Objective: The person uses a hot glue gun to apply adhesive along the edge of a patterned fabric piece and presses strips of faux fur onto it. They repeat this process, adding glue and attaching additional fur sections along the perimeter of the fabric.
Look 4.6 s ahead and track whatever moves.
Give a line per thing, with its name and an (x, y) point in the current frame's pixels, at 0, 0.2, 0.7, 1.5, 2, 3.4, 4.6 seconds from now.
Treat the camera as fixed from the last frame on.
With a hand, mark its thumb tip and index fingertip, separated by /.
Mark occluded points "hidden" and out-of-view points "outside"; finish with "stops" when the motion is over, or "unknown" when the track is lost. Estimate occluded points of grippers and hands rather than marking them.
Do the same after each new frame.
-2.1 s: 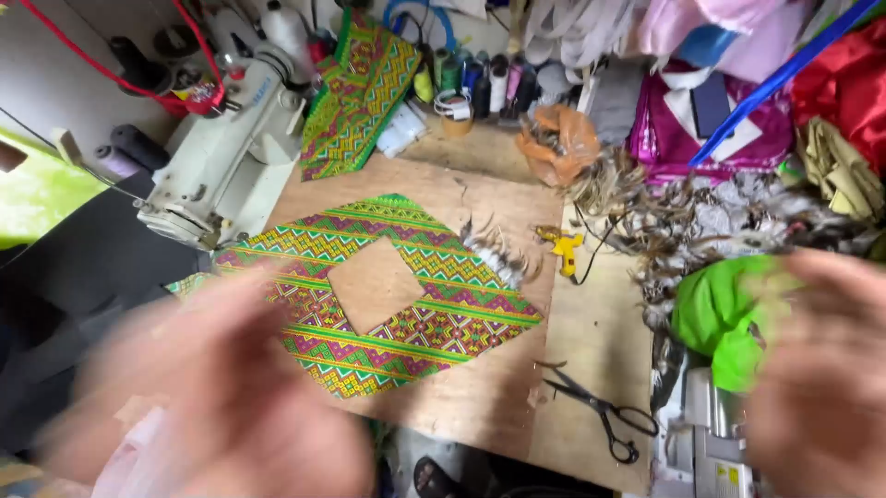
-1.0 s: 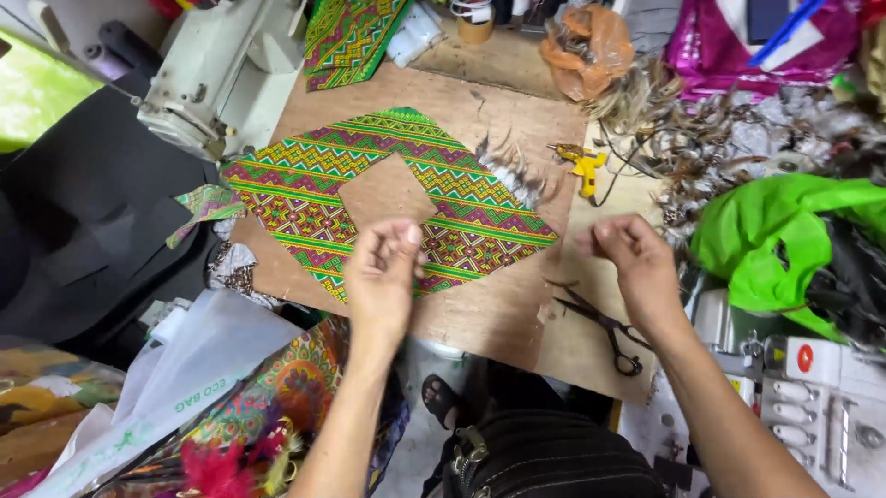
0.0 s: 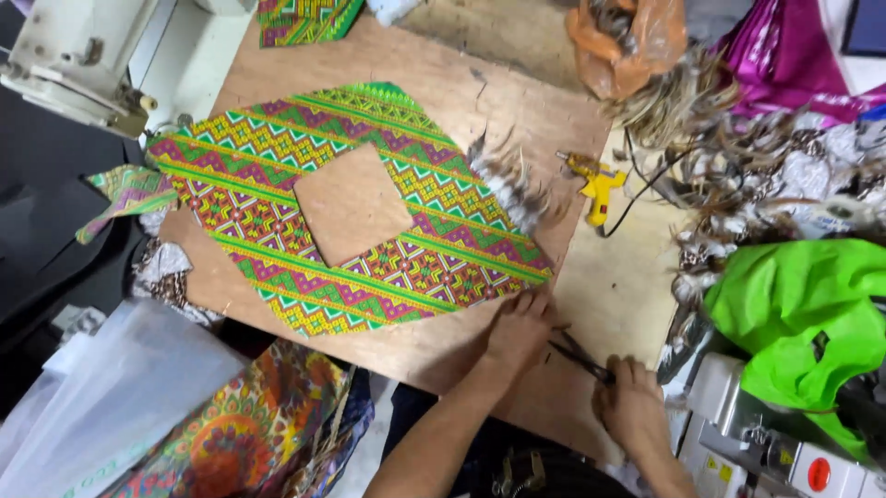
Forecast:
yellow hot glue gun: (597, 185) (597, 185) (625, 175) (574, 224) (570, 222) (609, 170) (609, 170)
black scissors: (595, 369) (613, 364) stops
small brown feather: (547, 311) (547, 311) (547, 311) (547, 311) (547, 311) (554, 276) (532, 226)
left hand: (553, 326)/(552, 302) (530, 362)/(542, 293) (500, 333)/(521, 322) (532, 315)/(533, 291) (534, 310)/(535, 289) (552, 285)/(560, 275) (511, 240)/(511, 240)
right hand: (600, 388)/(610, 364) (622, 347)/(627, 337) (612, 193)/(611, 183) (569, 239)/(582, 236) (556, 241)/(572, 240) (566, 265)/(541, 249) (534, 230)/(536, 227)

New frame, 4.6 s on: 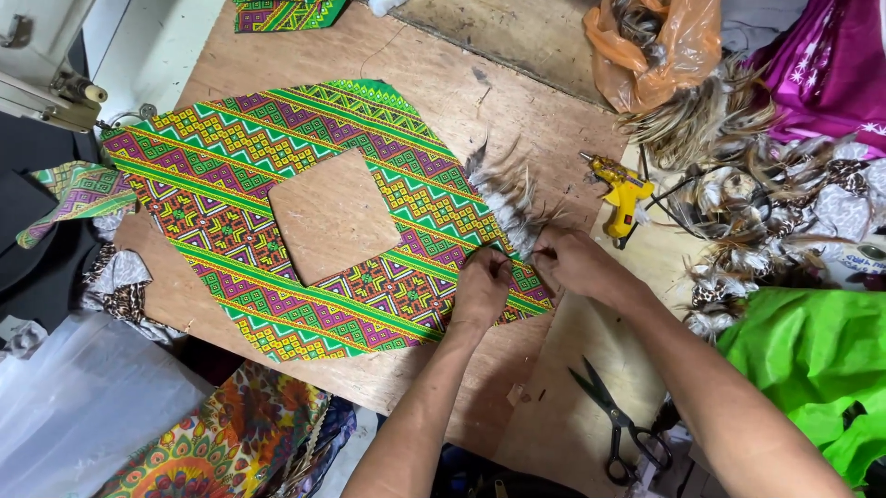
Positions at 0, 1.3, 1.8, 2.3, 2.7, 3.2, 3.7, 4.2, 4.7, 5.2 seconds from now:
small brown and white feather: hidden hidden (591, 250) (561, 318) (544, 268) (541, 254) (545, 248) hidden hidden hidden
left hand: (510, 265)/(509, 265) (497, 270)/(498, 269) (600, 263)/(583, 291) (560, 326)/(555, 339) (530, 280)/(520, 286) (526, 289)/(504, 276) (524, 289)/(504, 276) (500, 287)/(496, 284) (500, 336)/(494, 335) (533, 324)/(529, 320)
right hand: (536, 259)/(538, 254) (708, 189)/(710, 183) (615, 292)/(615, 286) (570, 320)/(562, 328) (555, 273)/(554, 273) (542, 262)/(544, 256) (538, 264)/(541, 258) (778, 239)/(779, 232) (807, 279)/(847, 286) (802, 231)/(797, 232)

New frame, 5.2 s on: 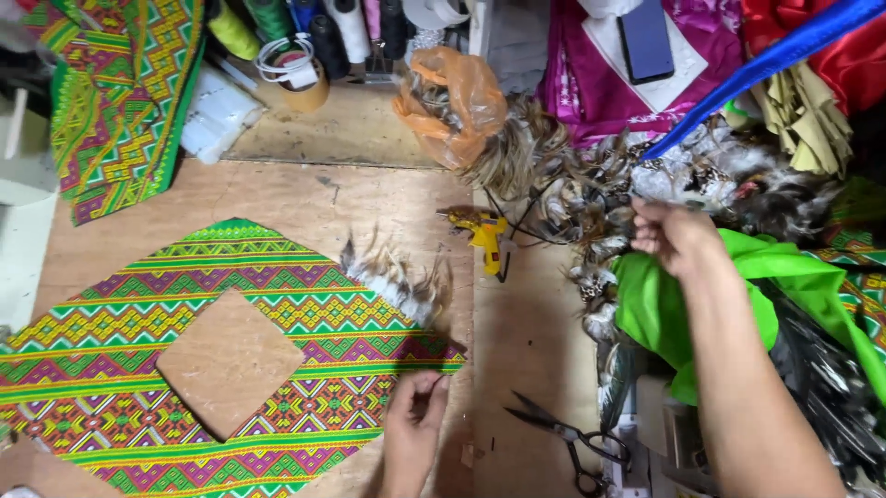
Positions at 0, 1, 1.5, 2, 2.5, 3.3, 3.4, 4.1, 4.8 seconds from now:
small tan and white feather: (634, 202) (484, 344) (459, 347) (460, 331) (443, 319) (445, 316) (443, 319) (443, 319) hidden
left hand: (444, 384)/(440, 381) (490, 368)/(492, 387) (382, 390)/(396, 396) (432, 389)/(441, 391) (453, 393)/(454, 388) (457, 395)/(454, 391) (456, 391)/(455, 386) (434, 368)/(431, 368) (443, 372)/(447, 359)
right hand: (636, 205)/(633, 207) (501, 357)/(496, 363) (470, 342)/(466, 342) (464, 324)/(465, 327) (438, 324)/(446, 316) (441, 326)/(441, 316) (453, 318)/(450, 304) (447, 388)/(449, 356) (447, 327)/(454, 319)

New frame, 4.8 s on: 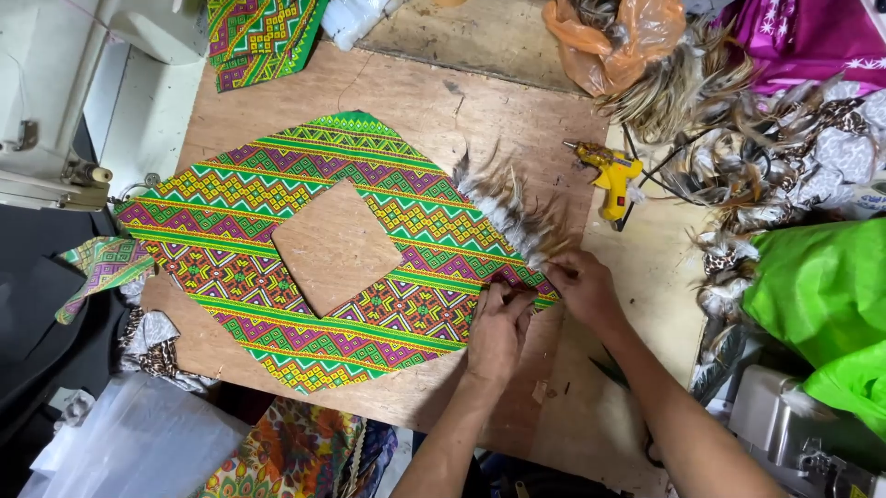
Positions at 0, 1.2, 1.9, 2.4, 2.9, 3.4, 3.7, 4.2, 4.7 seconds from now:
yellow hot glue gun: (615, 173) (648, 163) (589, 266) (579, 262) (585, 271) (591, 276) (576, 267) (590, 269) (597, 285)
right hand: (543, 265)/(550, 259) (620, 192)/(632, 183) (589, 281)/(605, 272) (583, 277)/(596, 265) (589, 288)/(601, 276) (597, 292)/(602, 280) (581, 278)/(588, 269) (597, 285)/(607, 276) (597, 293)/(607, 286)

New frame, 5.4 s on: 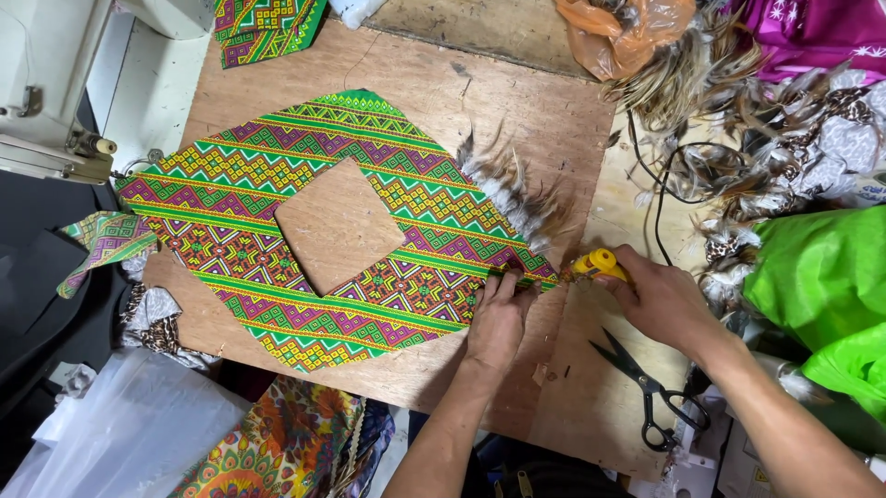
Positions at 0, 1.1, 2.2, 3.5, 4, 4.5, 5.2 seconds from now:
yellow hot glue gun: (597, 264) (595, 138) (579, 133) stops
small pale feather: hidden hidden (630, 247) (559, 275) (548, 248) (543, 247) hidden
left hand: (532, 302)/(539, 289) (522, 300)/(534, 286) (590, 295)/(587, 273) (552, 278)/(551, 277) (531, 288)/(520, 275) stops
right hand: (603, 277)/(612, 271) (599, 144)/(599, 155) (636, 242)/(638, 253) (563, 268)/(561, 270) (548, 255)/(553, 248) (545, 253)/(550, 249) (680, 266)/(682, 276)

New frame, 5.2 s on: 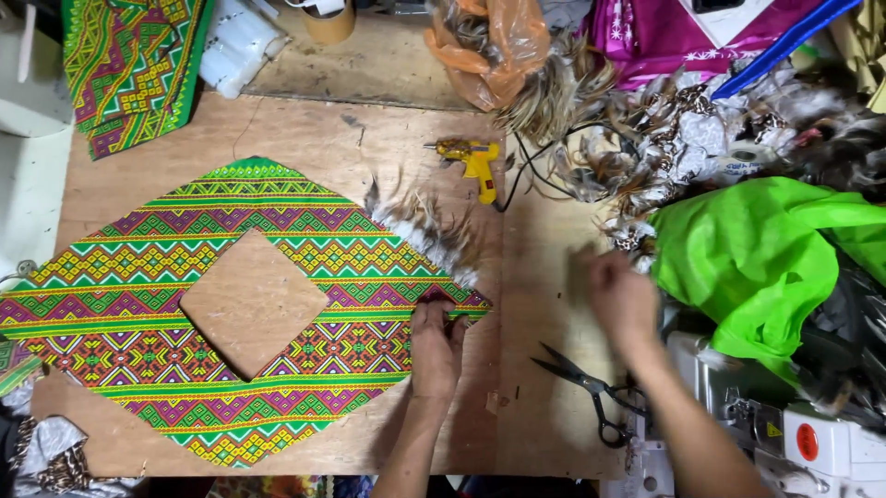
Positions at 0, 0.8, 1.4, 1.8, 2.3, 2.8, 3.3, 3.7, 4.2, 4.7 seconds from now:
dark brown feather bunch: hidden (606, 264) (556, 302) (539, 314) stops
small tan feather: hidden hidden (604, 280) (576, 305) (547, 306) (520, 317) (478, 280) (474, 277) stops
left hand: (467, 320)/(452, 308) (528, 324)/(524, 317) (567, 319)/(557, 296) (561, 302)/(564, 296) (551, 309)/(550, 307) (523, 321)/(526, 320) (473, 336)/(473, 318) (474, 335)/(474, 316) (472, 339)/(471, 315) (468, 330)/(469, 313)
right hand: (595, 266)/(600, 274) (624, 284)/(611, 281) (617, 297)/(606, 295) (588, 311)/(576, 317) (544, 323)/(549, 317) (527, 316)/(525, 326) (470, 284)/(476, 279) (473, 285)/(477, 278) (470, 279)/(469, 273) (620, 160)/(622, 157)

